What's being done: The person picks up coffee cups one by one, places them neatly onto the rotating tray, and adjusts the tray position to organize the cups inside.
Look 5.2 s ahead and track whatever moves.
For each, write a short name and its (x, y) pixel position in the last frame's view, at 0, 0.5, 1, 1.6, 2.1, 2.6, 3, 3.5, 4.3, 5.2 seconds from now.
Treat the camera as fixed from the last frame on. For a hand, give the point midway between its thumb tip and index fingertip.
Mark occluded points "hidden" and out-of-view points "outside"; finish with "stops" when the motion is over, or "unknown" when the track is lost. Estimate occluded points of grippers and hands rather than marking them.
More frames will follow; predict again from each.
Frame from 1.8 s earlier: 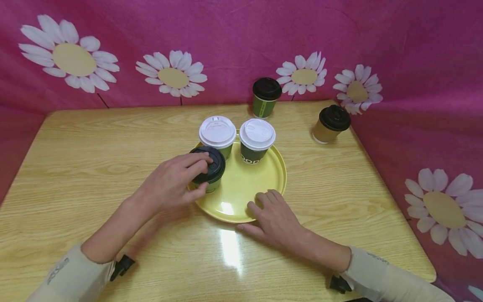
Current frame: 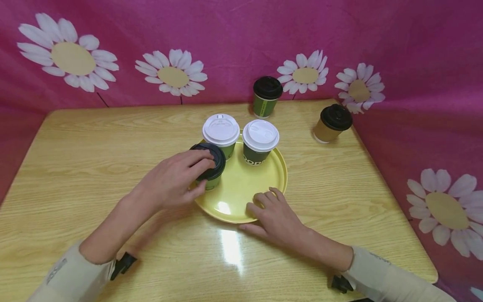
left hand: (214, 174) (231, 194) (237, 211) (236, 222) stops
right hand: (250, 219) (250, 219) (249, 219) (248, 218) (248, 219) (248, 219) (250, 214) (272, 183) (300, 157) (328, 145)

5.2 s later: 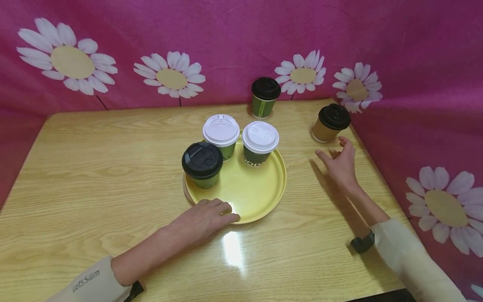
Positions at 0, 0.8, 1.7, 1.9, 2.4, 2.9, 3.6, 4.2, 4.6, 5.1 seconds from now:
brown cup with black lid: (331, 123) (331, 123) (331, 123) (330, 124) (327, 127) (323, 129) (326, 135) (324, 137) (320, 140) (319, 142)
right hand: (327, 144) (333, 129) (332, 124) (331, 123) (326, 126) (323, 127) (324, 133) (322, 136) (320, 139) (318, 143)

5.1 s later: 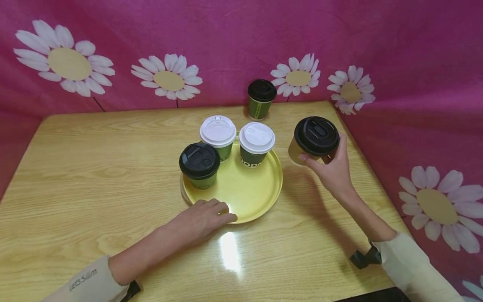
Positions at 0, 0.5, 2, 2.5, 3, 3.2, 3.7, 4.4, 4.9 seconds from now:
brown cup with black lid: (313, 141) (306, 147) (266, 172) (257, 176) (253, 176) (251, 177) (248, 180) (243, 183) (240, 184)
left hand: (232, 218) (232, 218) (232, 218) (232, 217) (231, 215) (228, 212) (222, 205) (217, 190) (224, 192)
right hand: (313, 143) (305, 150) (269, 174) (261, 178) (257, 178) (255, 178) (252, 181) (248, 183) (244, 185)

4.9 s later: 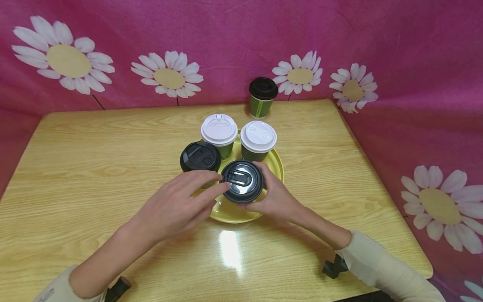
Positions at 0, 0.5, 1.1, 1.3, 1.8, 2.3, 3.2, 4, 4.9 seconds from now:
brown cup with black lid: (241, 184) (238, 186) (233, 189) (232, 190) (231, 192) (229, 193) stops
left hand: (226, 192) (229, 193) (232, 196) (234, 198) (238, 202) (238, 203) (236, 205) stops
right hand: (246, 184) (241, 186) (236, 188) (235, 188) (235, 190) (233, 193) (232, 193) (232, 193) (251, 183)

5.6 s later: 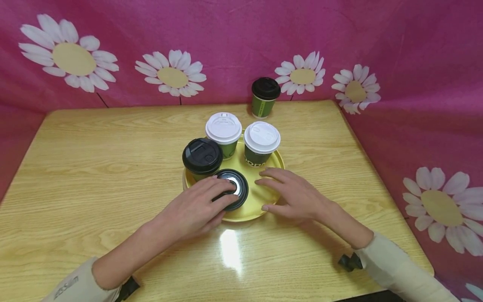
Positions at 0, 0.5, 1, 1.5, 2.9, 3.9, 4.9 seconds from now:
brown cup with black lid: (228, 192) (228, 192) (227, 192) (227, 192) (222, 188) (217, 186) (214, 184)
green cup with black lid: (203, 161) (203, 161) (203, 161) (203, 161) (204, 153) (206, 149) (207, 146)
green cup with white lid: (224, 134) (224, 134) (224, 134) (224, 134) (231, 132) (235, 132) (239, 133)
dark cup with white lid: (261, 143) (261, 143) (261, 143) (261, 143) (266, 149) (268, 152) (269, 155)
right hand: (261, 193) (268, 196) (270, 199) (271, 201) (266, 207) (261, 211) (258, 215)

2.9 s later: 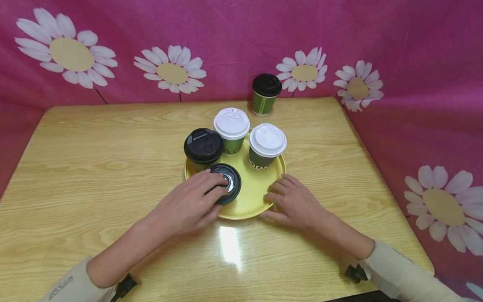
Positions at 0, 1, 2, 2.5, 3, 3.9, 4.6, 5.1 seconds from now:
brown cup with black lid: (222, 186) (218, 184) (215, 182) (214, 181) (213, 180) (209, 177) stops
green cup with black lid: (204, 151) (206, 147) (207, 144) (207, 143) (208, 142) (210, 140) stops
green cup with white lid: (232, 130) (235, 130) (239, 131) (240, 131) (241, 131) (245, 132) stops
dark cup with white lid: (266, 147) (268, 150) (270, 153) (269, 154) (270, 155) stops
left hand: (228, 197) (223, 195) (218, 192) (217, 191) (218, 190) (243, 214) stops
right hand: (266, 205) (262, 209) (258, 213) (256, 214) (255, 214) (253, 215) stops

